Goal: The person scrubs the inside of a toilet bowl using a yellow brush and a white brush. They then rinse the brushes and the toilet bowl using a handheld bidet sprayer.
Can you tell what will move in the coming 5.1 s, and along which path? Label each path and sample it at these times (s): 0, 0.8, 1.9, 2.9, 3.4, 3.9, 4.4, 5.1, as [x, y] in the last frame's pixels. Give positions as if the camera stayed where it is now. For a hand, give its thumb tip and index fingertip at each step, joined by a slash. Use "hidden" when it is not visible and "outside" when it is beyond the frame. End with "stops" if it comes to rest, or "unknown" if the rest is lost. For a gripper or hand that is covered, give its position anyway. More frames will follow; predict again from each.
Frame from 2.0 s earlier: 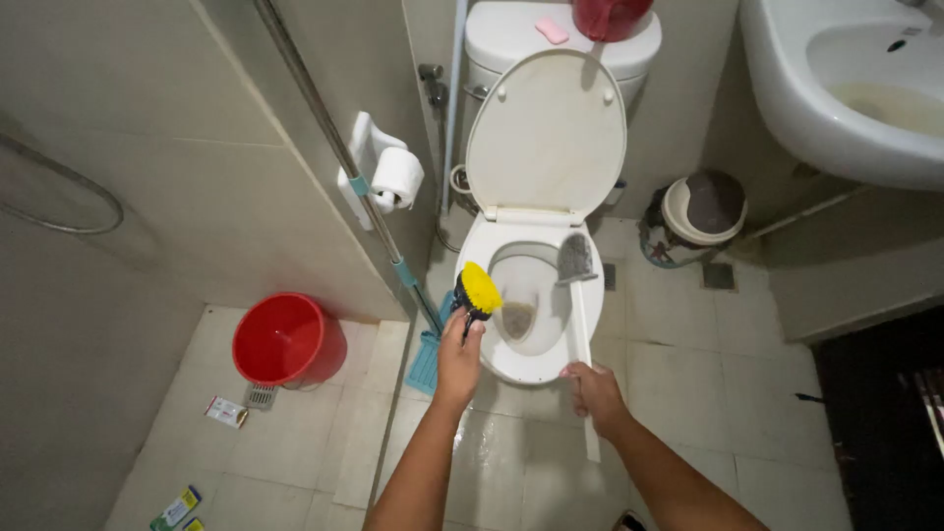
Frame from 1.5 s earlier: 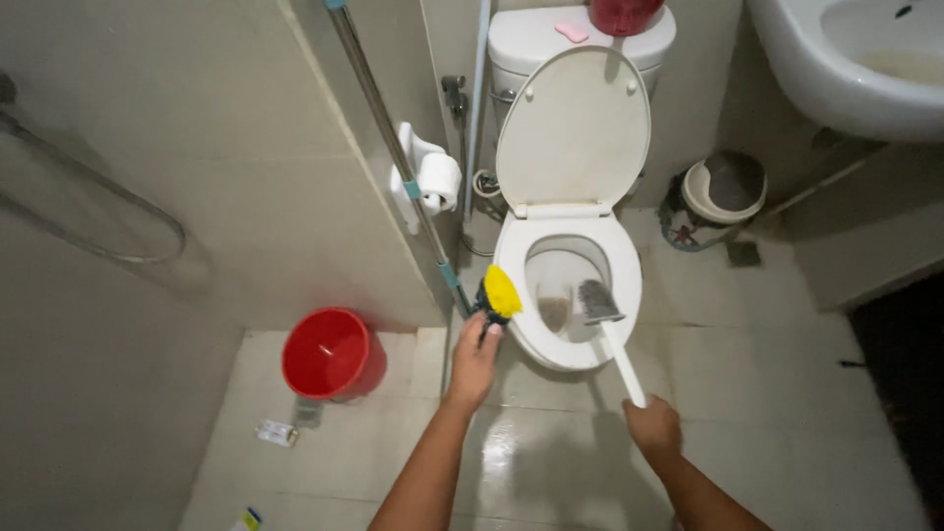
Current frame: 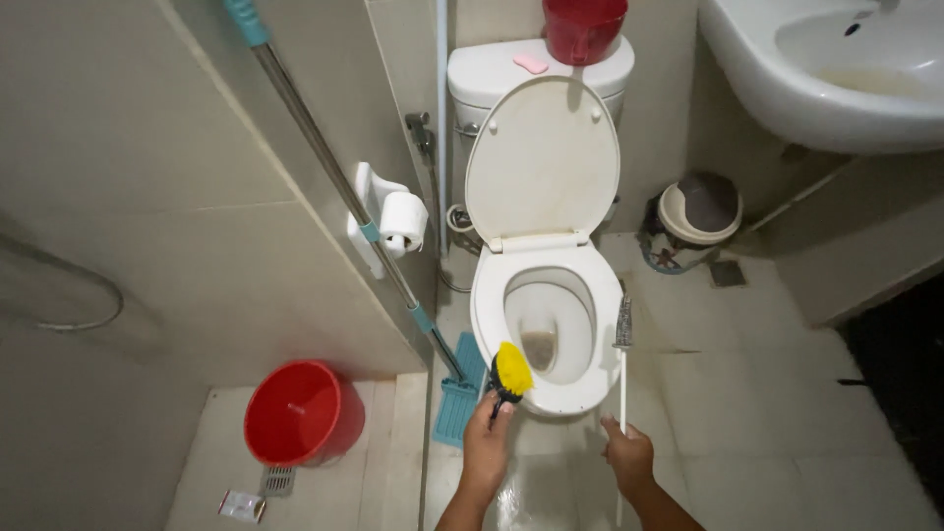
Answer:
yellow scrub brush with black handle: [509, 373] [503, 381] [509, 290] [470, 181] [475, 186] [494, 185] [495, 212] [544, 293]
white toilet brush with grey head: [624, 381] [614, 376] [601, 244] [512, 111] [518, 151] [547, 179] [587, 222] [644, 312]
white toilet seat: [549, 327] [551, 329] [549, 260] [538, 159] stops
left hand: [508, 406]/[504, 393] [500, 409]/[497, 397] [510, 318]/[507, 308] [468, 202]/[462, 199] [474, 206]/[468, 202] [492, 208]/[487, 204] [493, 236]/[484, 230] [547, 321]/[535, 312]
right hand: [605, 414]/[600, 425] [599, 396]/[594, 412] [598, 282]/[600, 288] [523, 144]/[529, 141] [527, 181]/[540, 173] [566, 213]/[569, 217] [603, 250]/[610, 271] [672, 348]/[683, 358]

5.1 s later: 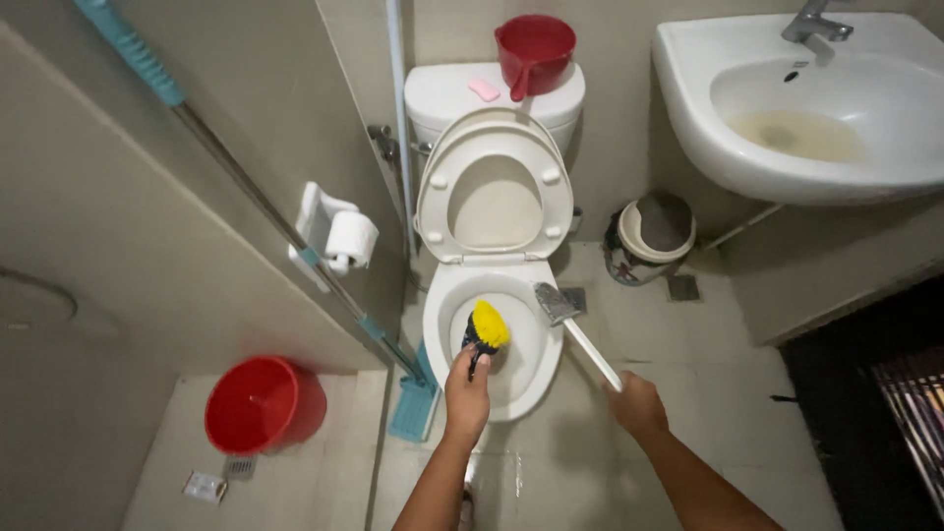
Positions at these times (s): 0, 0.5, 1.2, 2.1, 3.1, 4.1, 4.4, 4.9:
yellow scrub brush with black handle: [485, 329] [481, 360] [424, 359] [414, 363] [419, 340] [439, 334] [444, 329] [450, 335]
white toilet brush with grey head: [584, 344] [578, 371] [542, 387] [524, 356] [506, 365] [507, 393] [528, 339] [522, 372]
left hand: [484, 357]/[477, 345] [482, 393]/[480, 380] [417, 387]/[421, 374] [416, 389]/[416, 379] [419, 364]/[418, 354] [439, 359]/[435, 351] [444, 355]/[439, 346] [449, 360]/[444, 351]
right hand: [604, 381]/[615, 389] [601, 402]/[602, 383] [551, 401]/[556, 394] [540, 364]/[542, 364] [522, 366]/[528, 366] [520, 390]/[529, 386] [527, 387]/[537, 381] [537, 377]/[544, 371]

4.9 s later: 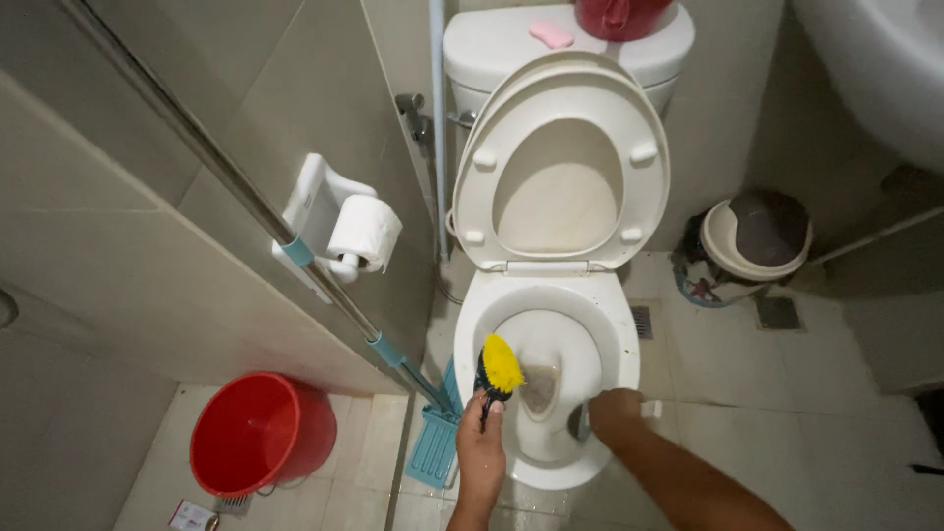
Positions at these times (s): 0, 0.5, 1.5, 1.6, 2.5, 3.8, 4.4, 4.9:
yellow scrub brush with black handle: [499, 369] [526, 369] [524, 358] [514, 359] [492, 354] [464, 359] [435, 374] [451, 391]
white toilet brush with grey head: [584, 419] [670, 425] [598, 328] [616, 330] [522, 328] [509, 312] [498, 371] [566, 393]
left hand: [496, 405]/[488, 389] [523, 405]/[512, 389] [522, 389]/[516, 374] [512, 391]/[504, 378] [490, 384]/[482, 375] [462, 390]/[455, 379] [434, 405]/[434, 394] [450, 428]/[450, 416]
right hand: [604, 427]/[613, 418] [700, 458]/[691, 419] [609, 358]/[618, 335] [620, 361]/[629, 342] [576, 355]/[584, 347] [520, 338]/[525, 315] [521, 403]/[514, 379] unknown

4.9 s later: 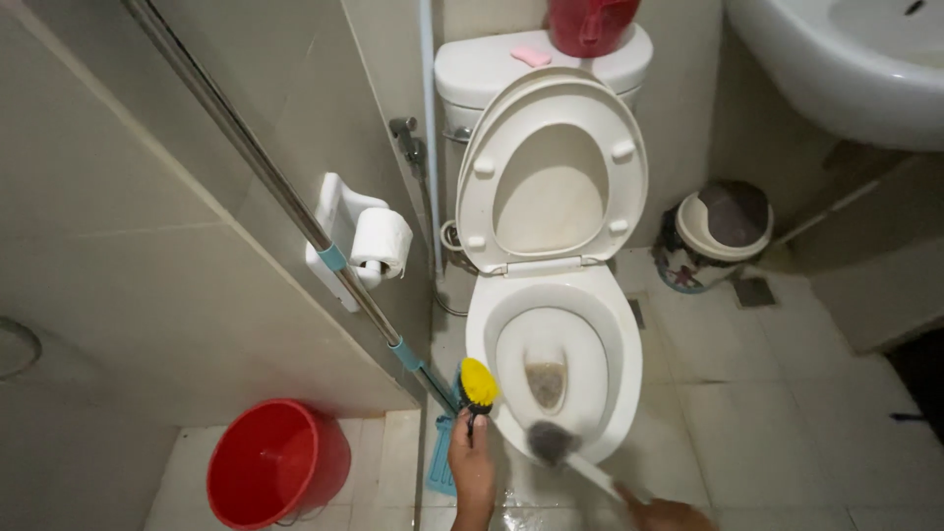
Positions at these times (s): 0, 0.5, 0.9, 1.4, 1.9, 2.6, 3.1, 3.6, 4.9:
yellow scrub brush with black handle: [475, 386] [490, 393] [541, 390] [633, 401] [643, 368] [559, 265] [533, 253] [522, 199] [491, 81]
white toilet brush with grey head: [577, 379] [650, 393] [715, 405] [787, 390] [829, 370] [744, 270] [701, 274] [660, 238] hidden
left hand: [478, 419]/[476, 410] [492, 430]/[489, 416] [551, 430]/[546, 418] [644, 450]/[627, 429] [665, 420]/[648, 401] [559, 304]/[559, 294] [523, 292]/[528, 285] [519, 228]/[515, 222] [487, 114]/[482, 90]

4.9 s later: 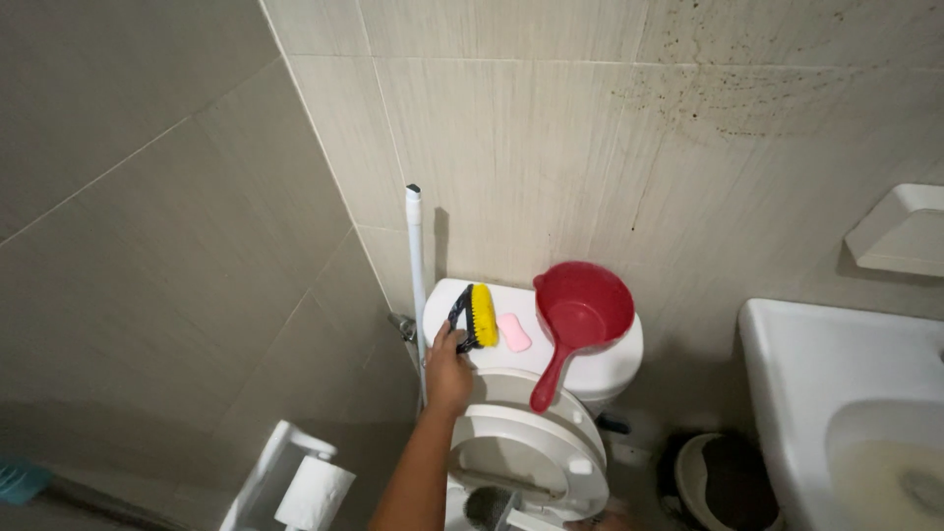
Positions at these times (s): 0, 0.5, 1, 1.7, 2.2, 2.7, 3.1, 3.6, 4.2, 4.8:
white toilet brush with grey head: hidden hidden outside outside outside outside [444, 432] [435, 387] [407, 353] [419, 362]
left hand: [458, 358]/[460, 331] [460, 412]/[453, 366] outside/[418, 505] outside outside/[382, 510] [393, 482]/[375, 442] [389, 377]/[365, 352] [393, 381]/[412, 356] [405, 376]/[416, 355] [409, 347]/[403, 321]

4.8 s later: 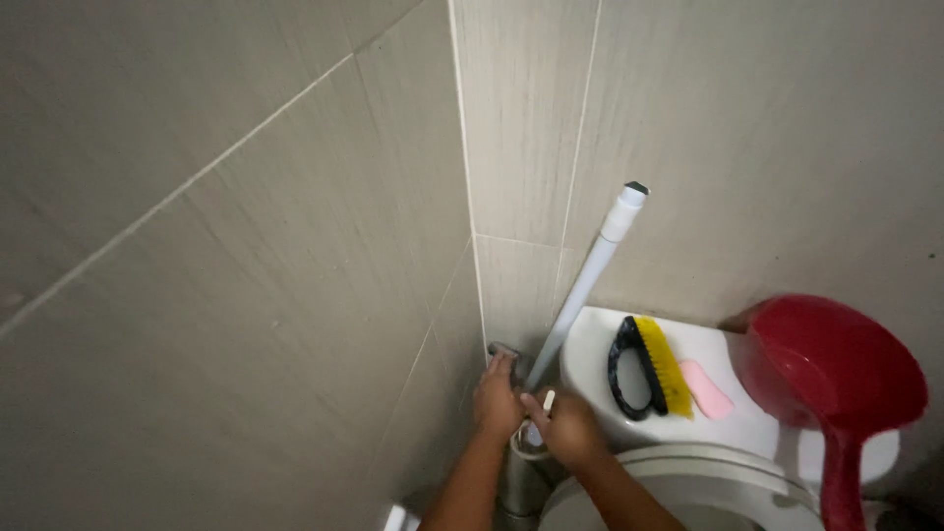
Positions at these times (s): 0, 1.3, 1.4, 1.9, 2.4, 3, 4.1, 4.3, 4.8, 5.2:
white toilet brush with grey head: [543, 414] [533, 416] [531, 415] [557, 474] outside outside outside outside outside outside
chrome handheld bidet sprayer: [504, 355] [504, 357] [502, 360] [510, 418] outside outside outside outside outside outside
left hand: [517, 388]/[508, 353] [501, 367]/[500, 346] [497, 369]/[492, 352] [527, 432]/[510, 421] outside outside outside outside outside outside
right hand: [524, 400]/[537, 413] [514, 402]/[532, 414] [517, 399]/[532, 414] [538, 469]/[547, 472] outside outside outside outside outside outside

